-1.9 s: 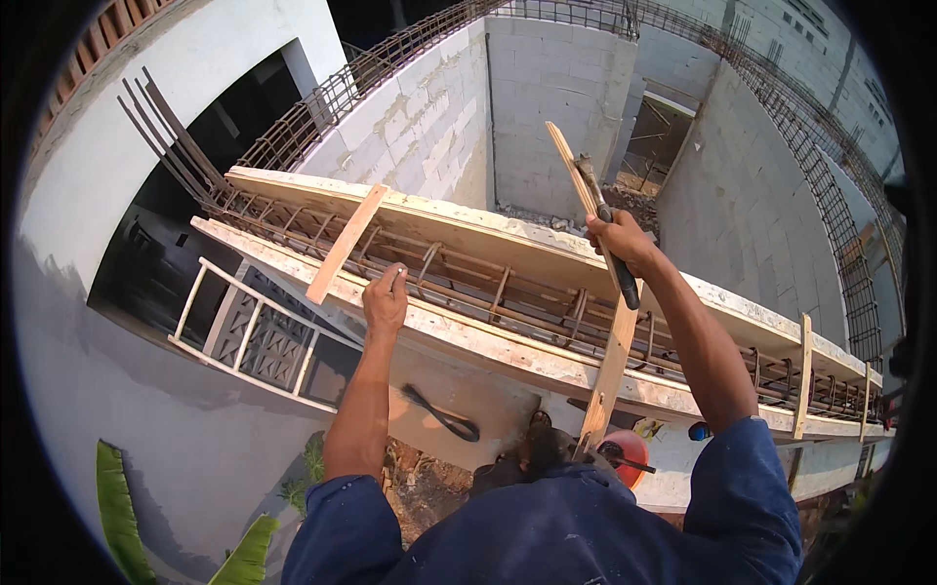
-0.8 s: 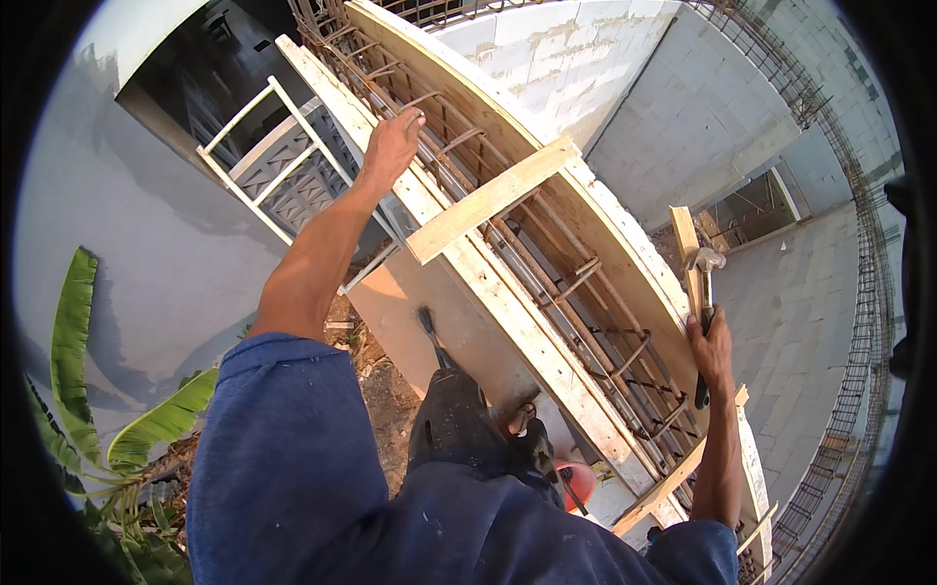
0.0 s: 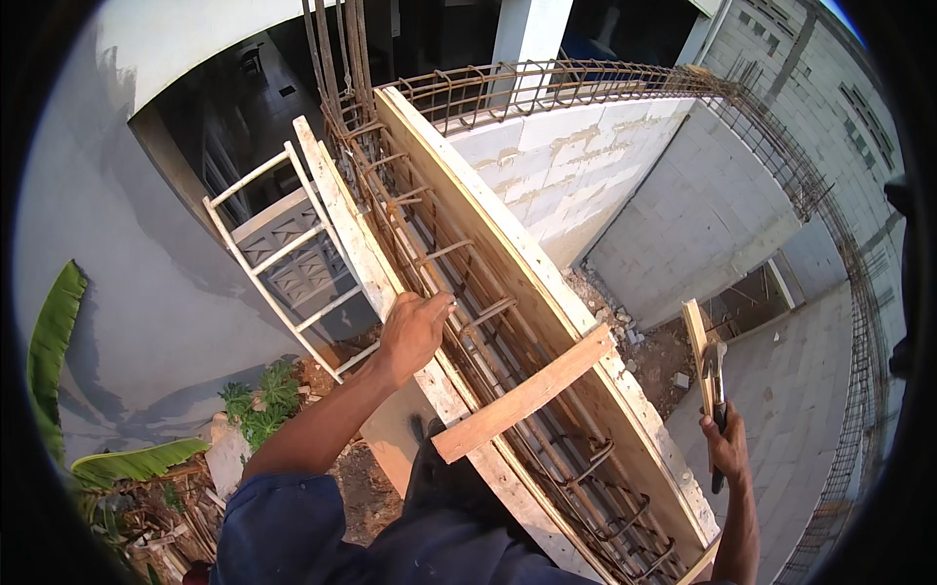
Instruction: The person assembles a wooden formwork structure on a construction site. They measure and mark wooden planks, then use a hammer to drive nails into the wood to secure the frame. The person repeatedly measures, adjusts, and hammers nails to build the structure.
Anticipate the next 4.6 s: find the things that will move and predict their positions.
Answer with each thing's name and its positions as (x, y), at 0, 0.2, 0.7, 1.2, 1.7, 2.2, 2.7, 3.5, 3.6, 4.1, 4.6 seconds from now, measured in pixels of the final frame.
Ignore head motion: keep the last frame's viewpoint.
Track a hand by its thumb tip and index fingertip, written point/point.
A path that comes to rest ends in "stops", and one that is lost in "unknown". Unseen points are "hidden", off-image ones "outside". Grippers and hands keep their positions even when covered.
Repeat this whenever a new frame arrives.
claw hammer with dark grip: (717, 409) (662, 277) (495, 222) (494, 219) (514, 199) (513, 200) (518, 200) (524, 176) (522, 148) (467, 118) (468, 114)
short wooden strip: (701, 358) (624, 252) (456, 229) (469, 239) (372, 163) (383, 168) (381, 171) (378, 173) stops
left hand: (448, 308)/(448, 302) (446, 313)/(449, 303) (432, 297)/(429, 293) (447, 208)/(438, 205) (337, 157)/(333, 156) (347, 162)/(342, 158) (410, 128)/(406, 126) (438, 137)/(430, 139) stops
right hand: (705, 418)/(709, 411) (658, 311)/(670, 282) (508, 251)/(503, 220) (505, 253)/(509, 224) (510, 232)/(516, 217) (511, 230)/(517, 222) (514, 230)/(518, 224) (520, 187)/(528, 182) (519, 163)/(522, 158) (473, 135)/(480, 145) (470, 126)/(479, 133)

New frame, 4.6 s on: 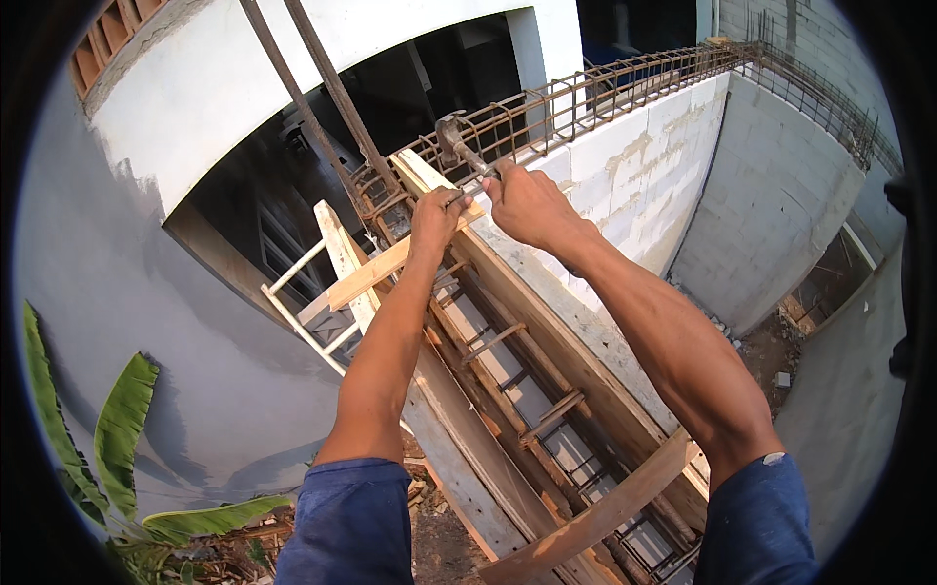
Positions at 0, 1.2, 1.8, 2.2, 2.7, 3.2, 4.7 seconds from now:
claw hammer with dark grip: (480, 167) (592, 280) (594, 281) (598, 283) (599, 284) (556, 210) (477, 177)
short wooden strip: (401, 254) (407, 258) (398, 249) (399, 238) stops
left hand: (467, 198)/(460, 197) (469, 222)/(462, 205) (460, 215)/(451, 199) (455, 207)/(441, 193) (449, 212)/(437, 192) stops
right hand: (485, 183)/(502, 187) (562, 298)/(590, 296) (562, 298)/(587, 303) (568, 300)/(594, 298) (567, 301)/(595, 302) (543, 222)/(562, 246) (478, 190)/(507, 205)

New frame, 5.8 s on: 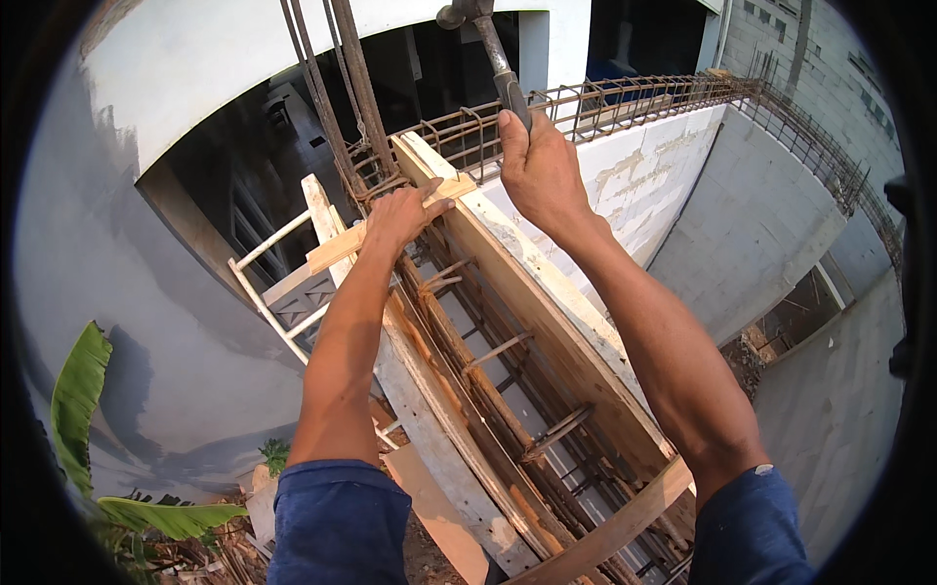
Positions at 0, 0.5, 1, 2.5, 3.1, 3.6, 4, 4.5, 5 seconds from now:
claw hammer with dark grip: (507, 85) (499, 185) (502, 171) (660, 332) (514, 170) (501, 186) (489, 177) (594, 214) (633, 306)
left hand: (452, 205)/(434, 184) (452, 206)/(435, 183) (452, 206)/(434, 184) (423, 221)/(441, 184) (414, 222)/(443, 186) (415, 231)/(443, 187) (415, 228)/(440, 187) (412, 227)/(440, 189) (328, 408)/(329, 401)
right hand: (506, 128)/(513, 152) (501, 200)/(528, 226) (511, 186)/(534, 225) (650, 379)/(668, 398) (524, 193)/(532, 210) (504, 190)/(520, 225) (497, 186)/(518, 217) (584, 248)/(611, 280) (619, 352)/(631, 361)

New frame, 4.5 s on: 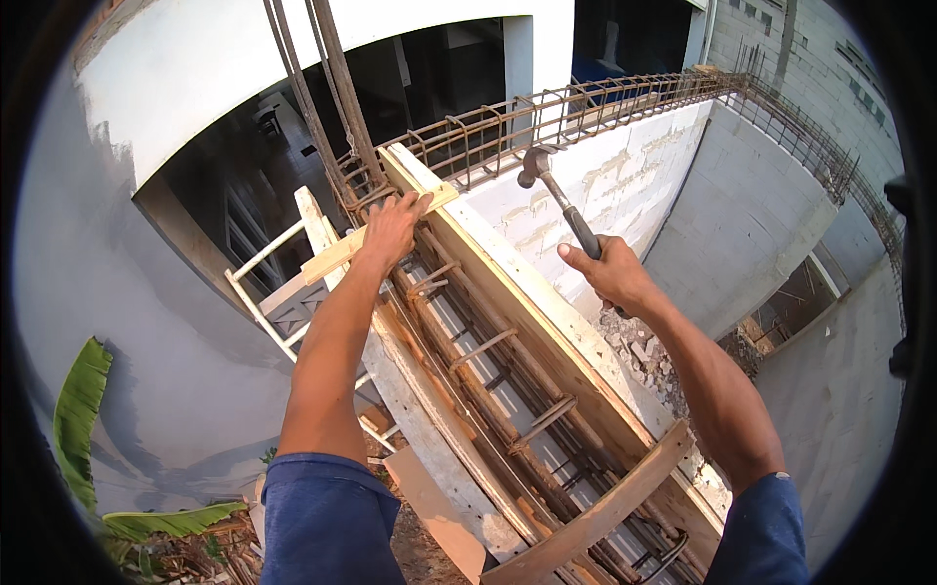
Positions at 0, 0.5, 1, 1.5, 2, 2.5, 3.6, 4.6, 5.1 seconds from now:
claw hammer with dark grip: (571, 216) (614, 303) (613, 302) (592, 287) (721, 280) hidden (808, 558) (804, 563) hidden
left hand: (401, 235)/(426, 197) (326, 408)/(327, 401) outside outside (556, 573)/(560, 572) (531, 584)/(536, 584) outside outside outside
right hand: (562, 249)/(590, 278) (601, 346)/(614, 355) (596, 344)/(604, 344) (578, 337)/(592, 333) (709, 314)/(720, 307) unknown

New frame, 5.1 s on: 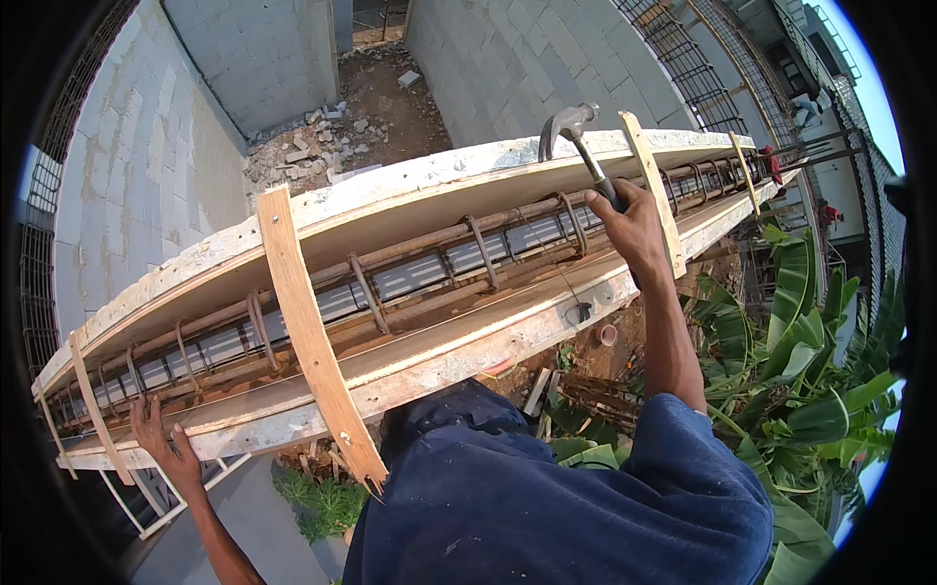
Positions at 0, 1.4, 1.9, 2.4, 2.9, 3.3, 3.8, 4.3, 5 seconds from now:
claw hammer with dark grip: (594, 173) (613, 203) stops
blue and black tape measure: hidden hidden hidden (485, 326) (485, 326) (529, 338) (605, 296) (397, 493) (372, 533)
left hand: (170, 424)/(153, 398) (212, 437)/(212, 431) (202, 424)/(196, 411) (170, 390)/(158, 382) (180, 390)/(170, 383) (216, 391)/(206, 384) (208, 404)/(197, 398) (445, 492)/(330, 458) (360, 511)/(353, 504)
right hand: (585, 193)/(595, 202) (680, 282)/(679, 287) (666, 274)/(685, 276) (549, 395)/(546, 400) (523, 361)/(544, 337) (516, 356)/(528, 334) (600, 339)/(596, 283) (391, 515)/(361, 487) (254, 304)/(259, 284)

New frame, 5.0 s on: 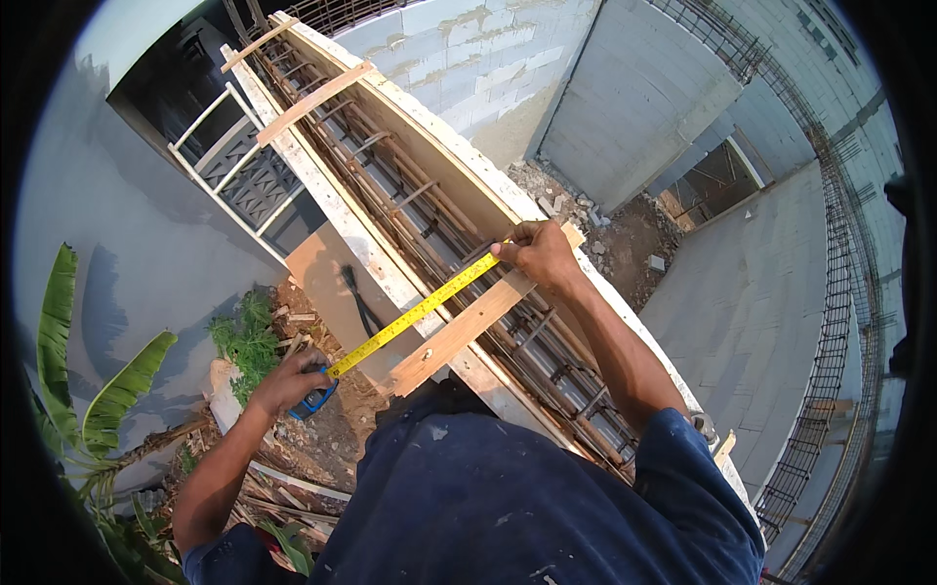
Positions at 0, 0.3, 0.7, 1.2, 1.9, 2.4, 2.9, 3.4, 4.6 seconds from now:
blue and black tape measure: (312, 395) (322, 389) (351, 408) (352, 413) (359, 407) (360, 405) (352, 406) (344, 413) (356, 407)
left hand: (332, 380)/(330, 372) (344, 372)/(347, 369) (375, 379)/(374, 386) (373, 383)/(372, 387) (379, 379)/(378, 388) (380, 380)/(378, 388) (374, 381)/(374, 388) (366, 385)/(368, 390) (381, 376)/(381, 382)
right hand: (494, 247)/(506, 245) (506, 257)/(523, 243) (522, 250)/(536, 242) (503, 340)/(506, 351) (478, 402)/(496, 364) (477, 401)/(496, 365) (585, 284)/(595, 281) (587, 269)/(590, 280) (590, 268)/(598, 271)

